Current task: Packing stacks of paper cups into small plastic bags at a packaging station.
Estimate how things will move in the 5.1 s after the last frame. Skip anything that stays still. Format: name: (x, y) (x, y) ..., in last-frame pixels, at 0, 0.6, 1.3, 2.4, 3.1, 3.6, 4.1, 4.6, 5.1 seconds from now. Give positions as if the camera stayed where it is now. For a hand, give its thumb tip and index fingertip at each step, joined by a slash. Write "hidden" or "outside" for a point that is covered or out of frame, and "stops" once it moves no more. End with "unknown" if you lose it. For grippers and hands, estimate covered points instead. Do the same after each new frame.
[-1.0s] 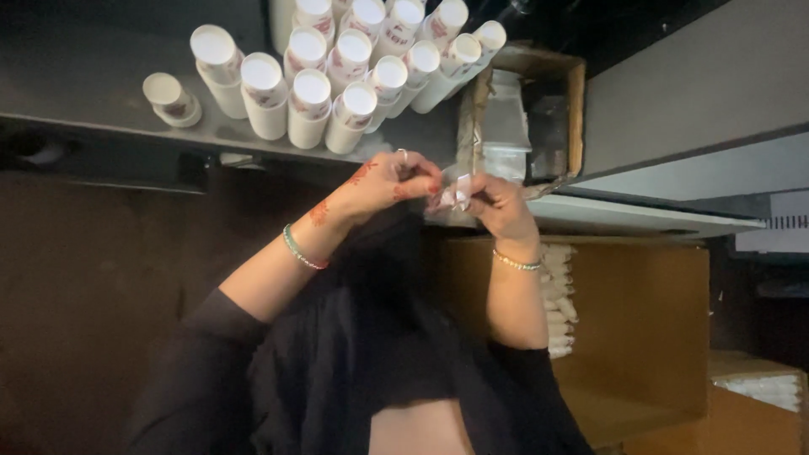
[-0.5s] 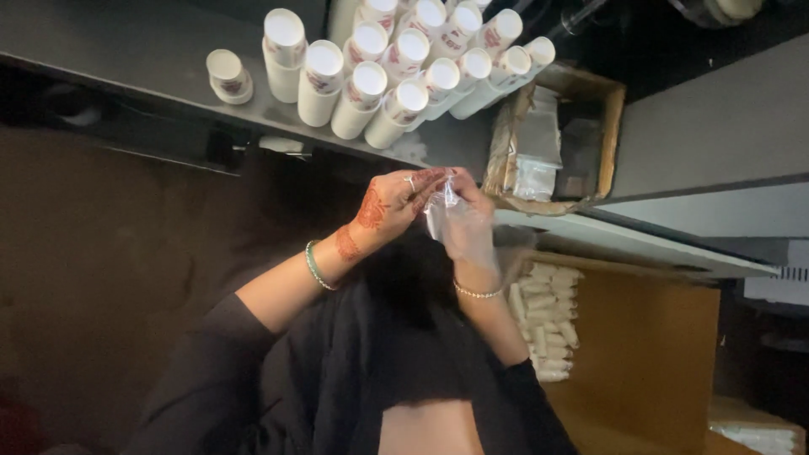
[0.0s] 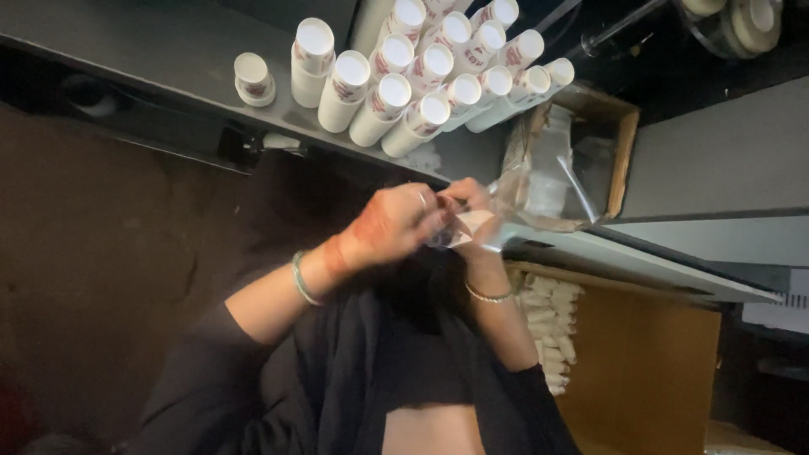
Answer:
clear plastic bag: (478, 225) (476, 122) (430, 137) (484, 246) hidden hidden hidden hidden hidden
stack of white paper cups: (415, 128) (415, 148) (409, 150) (482, 251) hidden hidden hidden hidden hidden
clear plastic bag: hidden hidden hidden hidden hidden (588, 155) (497, 212) (414, 238) (460, 217)
stack of white paper cups: (478, 100) (478, 100) (478, 100) (478, 100) (478, 100) (478, 100) (478, 100) (486, 111) (466, 157)
left hand: (442, 209)/(427, 213) (401, 124)/(403, 130) (377, 151)/(375, 151) (464, 240)/(465, 228) (428, 194)/(424, 194) (469, 179)/(466, 182) (496, 197)/(489, 199) (436, 213)/(423, 211) (448, 208)/(461, 195)
right hand: (432, 203)/(440, 199) (451, 119)/(452, 113) (413, 154)/(410, 142) (493, 259)/(502, 248) (548, 146)/(548, 141) (565, 184)/(560, 179) (503, 224)/(502, 223) (492, 112)/(511, 101) (452, 214)/(455, 191)

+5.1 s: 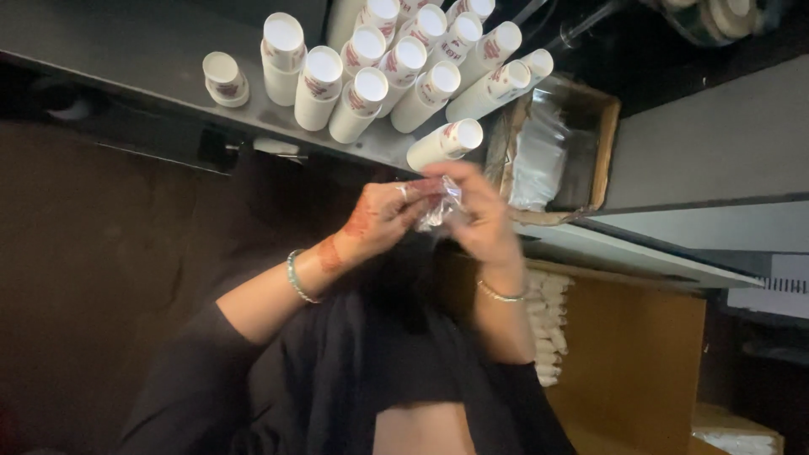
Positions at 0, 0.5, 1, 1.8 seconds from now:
clear plastic bag: (440, 210) (423, 251) (466, 186) (433, 251)
stack of white paper cups: (444, 145) (444, 145) (444, 145) (435, 252)
left hand: (428, 202)/(440, 187) (419, 192)/(417, 216) (452, 187)/(454, 187) (431, 165)/(434, 156)
right hand: (432, 208)/(433, 184) (435, 209)/(438, 217) (493, 167)/(491, 161) (453, 184)/(454, 184)

